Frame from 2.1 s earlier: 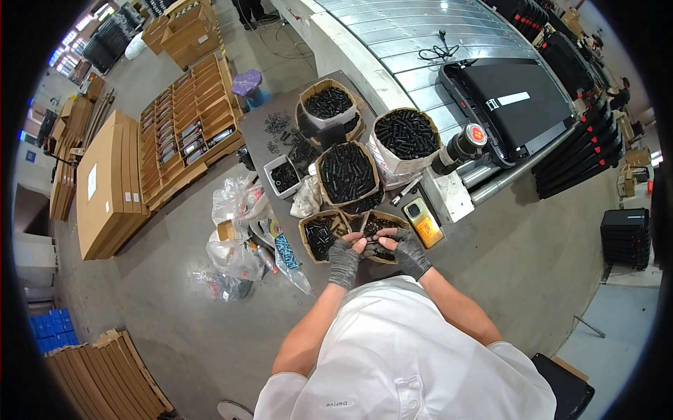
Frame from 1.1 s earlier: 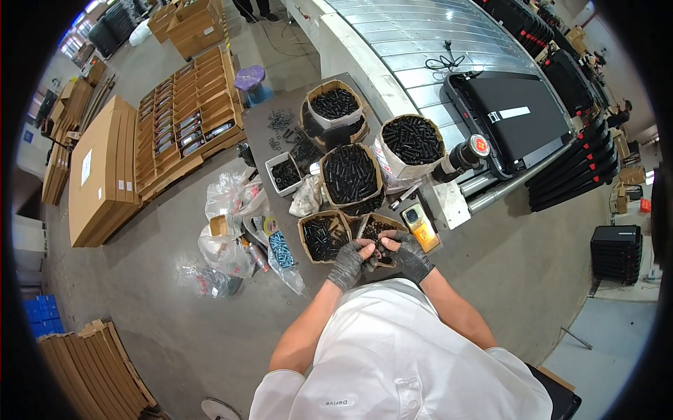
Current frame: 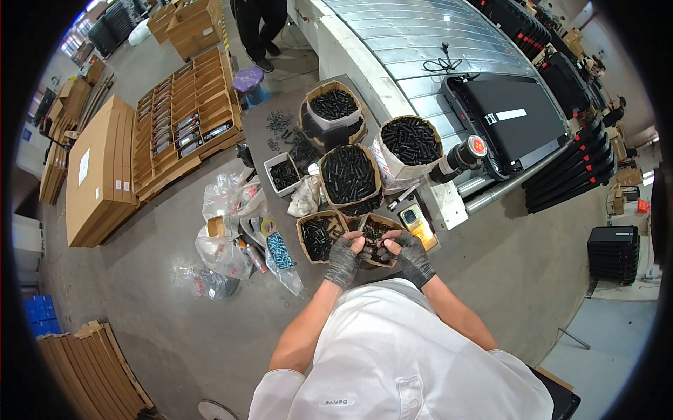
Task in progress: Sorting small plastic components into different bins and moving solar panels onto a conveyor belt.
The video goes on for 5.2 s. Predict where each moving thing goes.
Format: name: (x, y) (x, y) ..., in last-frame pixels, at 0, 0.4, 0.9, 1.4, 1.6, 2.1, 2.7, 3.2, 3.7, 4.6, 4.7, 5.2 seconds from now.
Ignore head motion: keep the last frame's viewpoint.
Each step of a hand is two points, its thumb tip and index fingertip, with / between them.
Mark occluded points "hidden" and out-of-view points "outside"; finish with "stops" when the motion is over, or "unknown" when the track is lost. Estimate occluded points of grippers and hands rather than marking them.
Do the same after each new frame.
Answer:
handful of small black bolts and washers: (373, 241) (373, 243) (374, 242) (374, 244) (374, 245) (372, 241) (372, 230) (373, 180) (360, 166) hidden hidden hidden
left hand: (362, 238)/(362, 233) (363, 239)/(361, 234) (365, 240)/(367, 237) (367, 241)/(370, 240) (367, 241)/(371, 237) (365, 237)/(369, 230) (367, 237)/(367, 222) (346, 233)/(342, 220) (324, 254)/(322, 246) (332, 240)/(332, 230) (334, 241)/(330, 230) (327, 244)/(324, 239)
right hand: (387, 242)/(383, 238) (382, 244)/(380, 240) (385, 240)/(383, 236) (380, 238)/(377, 234) (379, 240)/(376, 235) (376, 238)/(377, 230) (374, 232)/(373, 226) (368, 186)/(370, 182) (357, 170)/(357, 163) (388, 258)/(388, 257) (392, 257)/(391, 256) (387, 249)/(383, 246)

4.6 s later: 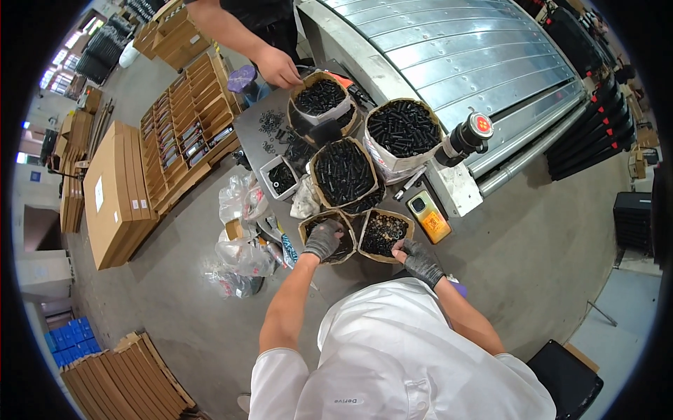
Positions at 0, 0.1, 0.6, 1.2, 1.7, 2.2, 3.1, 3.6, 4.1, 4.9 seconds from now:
handful of small black bolts and washers: hidden (332, 228) (329, 238) (326, 257) (338, 253) (353, 249) (370, 245) (374, 244) (379, 246) (374, 248)
left hand: (340, 236)/(340, 226) (342, 237)/(338, 227) (335, 241)/(332, 236) (334, 255)/(334, 249) (346, 252)/(348, 246) (354, 249)/(353, 242) (368, 245)/(365, 239) (371, 242)/(369, 237) (372, 247)/(374, 243) (369, 249)/(372, 245)
right hand: (396, 253)/(397, 252) (400, 252)/(400, 251) (395, 244)/(391, 241) (371, 237)/(369, 227) (389, 232)/(381, 234) (389, 237)/(376, 238) (387, 245)/(379, 236) (386, 245)/(382, 238) (395, 237)/(391, 233) (408, 237)/(403, 231)

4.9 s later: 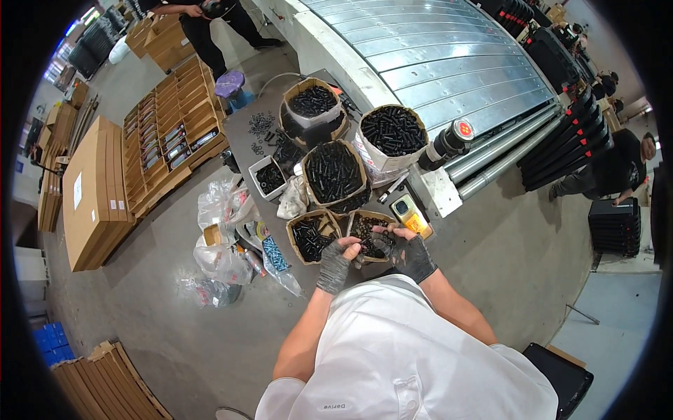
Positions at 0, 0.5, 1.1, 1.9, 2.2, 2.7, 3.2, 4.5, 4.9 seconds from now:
handful of small black bolts and washers: (363, 245) (368, 244) (367, 244) (366, 242) (367, 243) (364, 243) (361, 242) (357, 235) (352, 227)
left hand: (358, 246)/(359, 242) (362, 248)/(363, 244) (359, 247)/(360, 244) (361, 245)/(361, 243) (361, 243)/(361, 243) (358, 241)/(361, 240) (348, 239)/(351, 234) (351, 236)/(352, 232) (346, 232)/(343, 220)
right hand: (396, 232)/(391, 227) (389, 240)/(381, 227) (388, 233)/(380, 229) (379, 236)/(373, 233) (377, 237)/(372, 234) (374, 239)/(369, 234) (387, 233)/(380, 232) (364, 236)/(366, 226) (358, 226)/(361, 220)

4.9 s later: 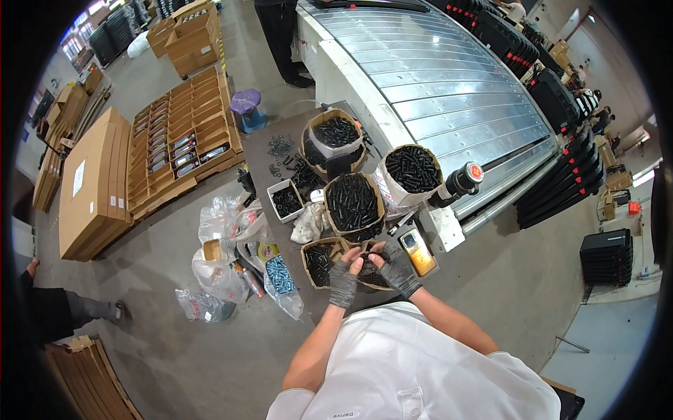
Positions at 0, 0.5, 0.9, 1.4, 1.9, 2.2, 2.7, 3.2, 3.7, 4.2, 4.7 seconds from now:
black treadmill deck panel with MY-HI logo: (563, 207) (563, 207) (563, 207) (563, 207) (563, 207) (563, 207) (563, 207) (563, 207) (554, 184) (554, 206) (532, 216)
handful of small black bolts and washers: (367, 255) (377, 203) (365, 188) hidden hidden hidden hidden hidden hidden hidden hidden
left hand: (361, 259)/(358, 248) (347, 268)/(348, 261) (342, 272)/(343, 265) (393, 283)/(390, 277) (496, 258)/(492, 260) (534, 228)/(530, 229) (578, 188)/(576, 187) (604, 166)/(604, 160) (598, 162)/(597, 159) (610, 188)/(612, 184) (591, 200)/(592, 192)
right hand: (373, 255)/(376, 250) (379, 201)/(376, 200) (365, 191)/(364, 189) (417, 286)/(415, 280) (505, 268)/(502, 272) (533, 259)/(528, 259) (560, 250)/(555, 254) (541, 280)/(539, 279) (586, 225)/(584, 226) (597, 199)/(594, 197) (575, 223)/(569, 217)

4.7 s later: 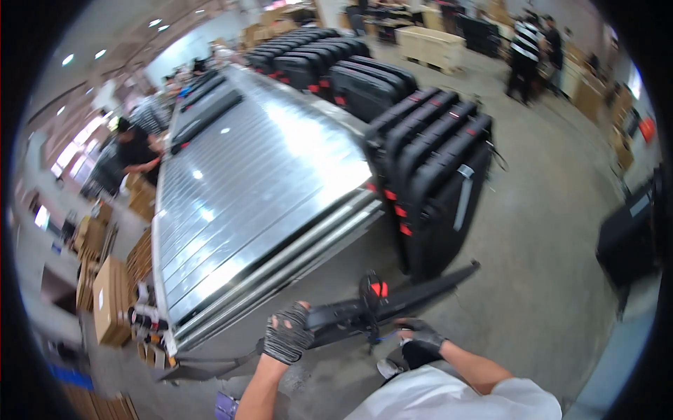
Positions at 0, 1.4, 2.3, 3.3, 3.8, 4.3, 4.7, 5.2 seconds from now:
black treadmill deck panel with MY-HI logo: (363, 315) (275, 316) (285, 268) (221, 153) stops
black treadmill deck panel with white stripe: (452, 199) (452, 199) (452, 199) (452, 199) (452, 199) (462, 201) (473, 193) (461, 239)
left hand: (310, 324)/(310, 306) (153, 329)/(152, 323) (232, 322)/(247, 320) (244, 223)/(251, 222) (349, 242)/(356, 238) (504, 127)/(504, 115) (504, 133)/(500, 133) (512, 187)/(509, 170)
right hand: (404, 334)/(401, 319) (251, 278)/(270, 255) (330, 254)/(324, 263) (234, 184)/(241, 176) (415, 323)/(417, 319) (459, 384)/(460, 385) (526, 305)/(529, 305) (515, 191)/(515, 178)

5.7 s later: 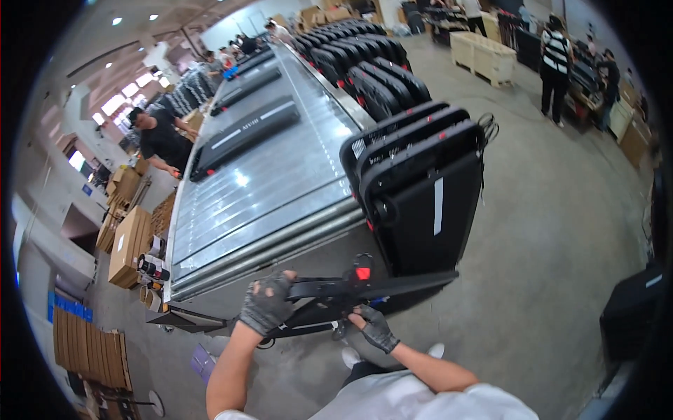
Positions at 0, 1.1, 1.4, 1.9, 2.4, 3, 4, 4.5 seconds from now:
black treadmill deck panel with white stripe: (352, 299) (298, 321) (244, 303) (226, 243) (246, 245) (243, 233) stops
left hand: (290, 295)/(291, 280) (216, 332)/(218, 327) (175, 317)/(176, 311) (153, 241)/(152, 237) (230, 298)/(239, 304) (222, 268)/(233, 274) (210, 352)/(212, 353) (174, 355)/(176, 356)
right hand: (352, 318)/(349, 311) (377, 317)/(377, 313) (305, 298)/(309, 293) (233, 183)/(248, 173) (301, 257)/(302, 272) (313, 227)/(314, 233) (206, 319)/(210, 321) (164, 323)/(168, 324)

